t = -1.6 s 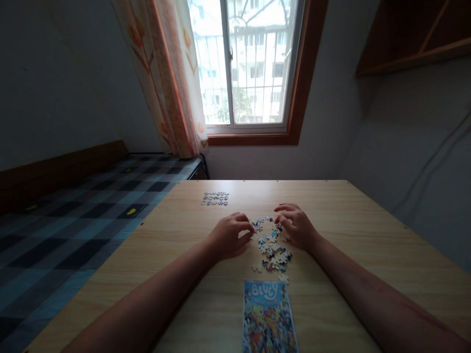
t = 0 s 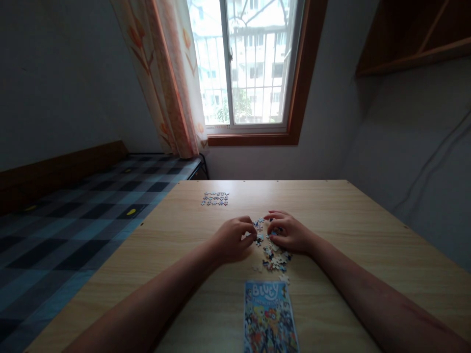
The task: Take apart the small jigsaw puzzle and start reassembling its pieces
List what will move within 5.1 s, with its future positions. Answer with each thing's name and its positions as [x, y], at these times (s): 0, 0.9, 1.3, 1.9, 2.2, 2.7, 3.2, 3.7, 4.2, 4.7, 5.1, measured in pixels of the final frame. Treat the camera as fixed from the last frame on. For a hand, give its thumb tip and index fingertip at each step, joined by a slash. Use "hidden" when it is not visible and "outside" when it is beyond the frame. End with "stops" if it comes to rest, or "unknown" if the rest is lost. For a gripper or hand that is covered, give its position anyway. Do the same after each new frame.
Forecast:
left hand: [254, 237]/[257, 241] [240, 224]/[243, 228] [241, 224]/[244, 228] [240, 222]/[242, 226] [235, 219]/[240, 215] [237, 223]/[246, 221] [238, 223]/[246, 218] [239, 223]/[246, 219] [244, 222]/[247, 220] [249, 224]/[251, 216] [254, 224]/[256, 214]
right hand: [272, 238]/[269, 237] [271, 238]/[271, 237] [280, 217]/[281, 219] [284, 211]/[283, 211] [287, 213]/[282, 212] [285, 214]/[278, 209] [281, 219]/[273, 212] [274, 217]/[268, 213] [271, 215]/[268, 210] [267, 214]/[264, 211] [268, 213]/[263, 211]

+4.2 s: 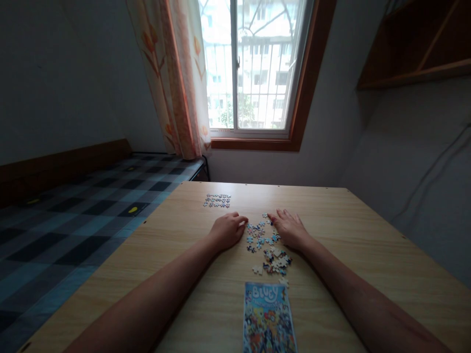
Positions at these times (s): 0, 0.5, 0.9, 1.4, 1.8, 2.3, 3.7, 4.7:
left hand: [245, 224]/[248, 223] [250, 227]/[253, 219] [255, 227]/[257, 218] [227, 221]/[223, 226] [205, 218]/[204, 217] [202, 217]/[209, 218] [200, 210]/[200, 208] [201, 210]/[203, 210]

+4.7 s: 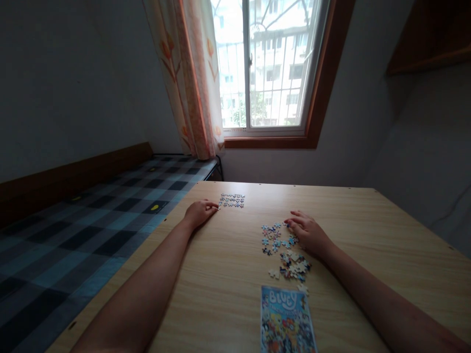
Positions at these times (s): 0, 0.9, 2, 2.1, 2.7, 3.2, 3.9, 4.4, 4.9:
light blue puzzle piece: hidden hidden hidden hidden [286, 238] [290, 228] [259, 259] [251, 266] hidden
left hand: [216, 208]/[217, 208] [217, 207]/[217, 205] [210, 198]/[209, 203] [210, 197]/[209, 203] [210, 197]/[209, 203] [210, 198]/[209, 203] [211, 199]/[210, 204] [243, 236]/[232, 234] [246, 260]/[247, 259]
right hand: [289, 222]/[285, 223] [291, 220]/[285, 218] [290, 245]/[286, 242] [290, 245]/[285, 242] [291, 246]/[287, 243] [291, 230]/[295, 233] [273, 238]/[269, 239] [304, 217]/[298, 215] [305, 217]/[298, 219]

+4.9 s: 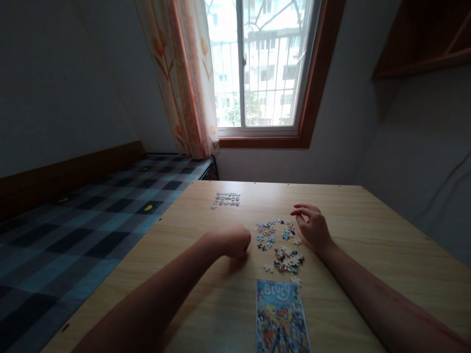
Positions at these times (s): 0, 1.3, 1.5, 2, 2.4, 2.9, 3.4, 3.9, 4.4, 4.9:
left hand: [242, 256]/[243, 256] [229, 221]/[228, 217] [233, 223]/[229, 214] [236, 225]/[230, 213] [234, 222]/[226, 214] [235, 226]/[226, 215] [234, 223]/[225, 213] stops

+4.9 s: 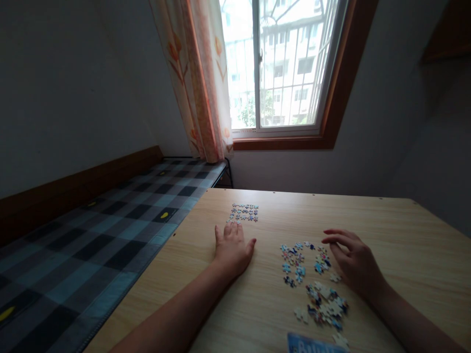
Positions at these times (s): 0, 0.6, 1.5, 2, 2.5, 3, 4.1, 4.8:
light blue puzzle piece: hidden hidden [302, 270] [306, 268] [313, 241] [284, 289] [246, 225] [244, 224]
left hand: [253, 238]/[242, 226] [264, 249]/[263, 237] [277, 270]/[285, 268] [277, 269]/[285, 269] [276, 266]/[282, 266] [270, 265]/[278, 269] [246, 233]/[246, 232] [248, 236]/[244, 229]
right hand: [331, 244]/[324, 246] [330, 243]/[322, 245] [305, 271]/[306, 268] [307, 270]/[312, 271] [317, 242]/[314, 239] [312, 250]/[304, 248] [333, 241]/[325, 243] [332, 243]/[323, 244]

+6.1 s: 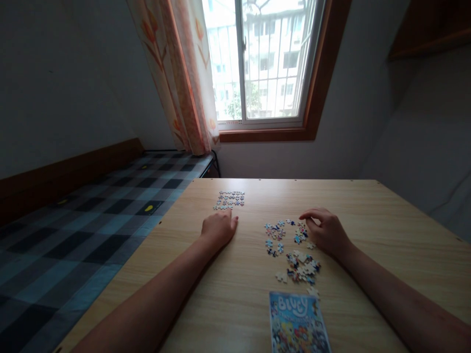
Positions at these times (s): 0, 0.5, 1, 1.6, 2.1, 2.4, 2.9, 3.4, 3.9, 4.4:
bright blue puzzle piece: [298, 239] [298, 239] [298, 239] [298, 239] [299, 240] [298, 241] [276, 248] [266, 266] [263, 258] [241, 225]
left hand: [236, 217]/[230, 214] [236, 216]/[232, 213] [242, 220]/[234, 228] [241, 220]/[234, 228] [242, 221]/[234, 229] [242, 221]/[235, 229] [242, 222]/[235, 229] [259, 245]/[251, 248] [261, 260]/[263, 264] [237, 226]/[243, 225]
right hand: [308, 219]/[301, 221] [308, 218]/[301, 220] [309, 231]/[307, 230] [319, 242]/[316, 242] [308, 257]/[307, 254] [306, 257]/[307, 256] [283, 248]/[281, 253] [309, 216]/[302, 218] [316, 213]/[310, 215] [315, 214]/[309, 217]

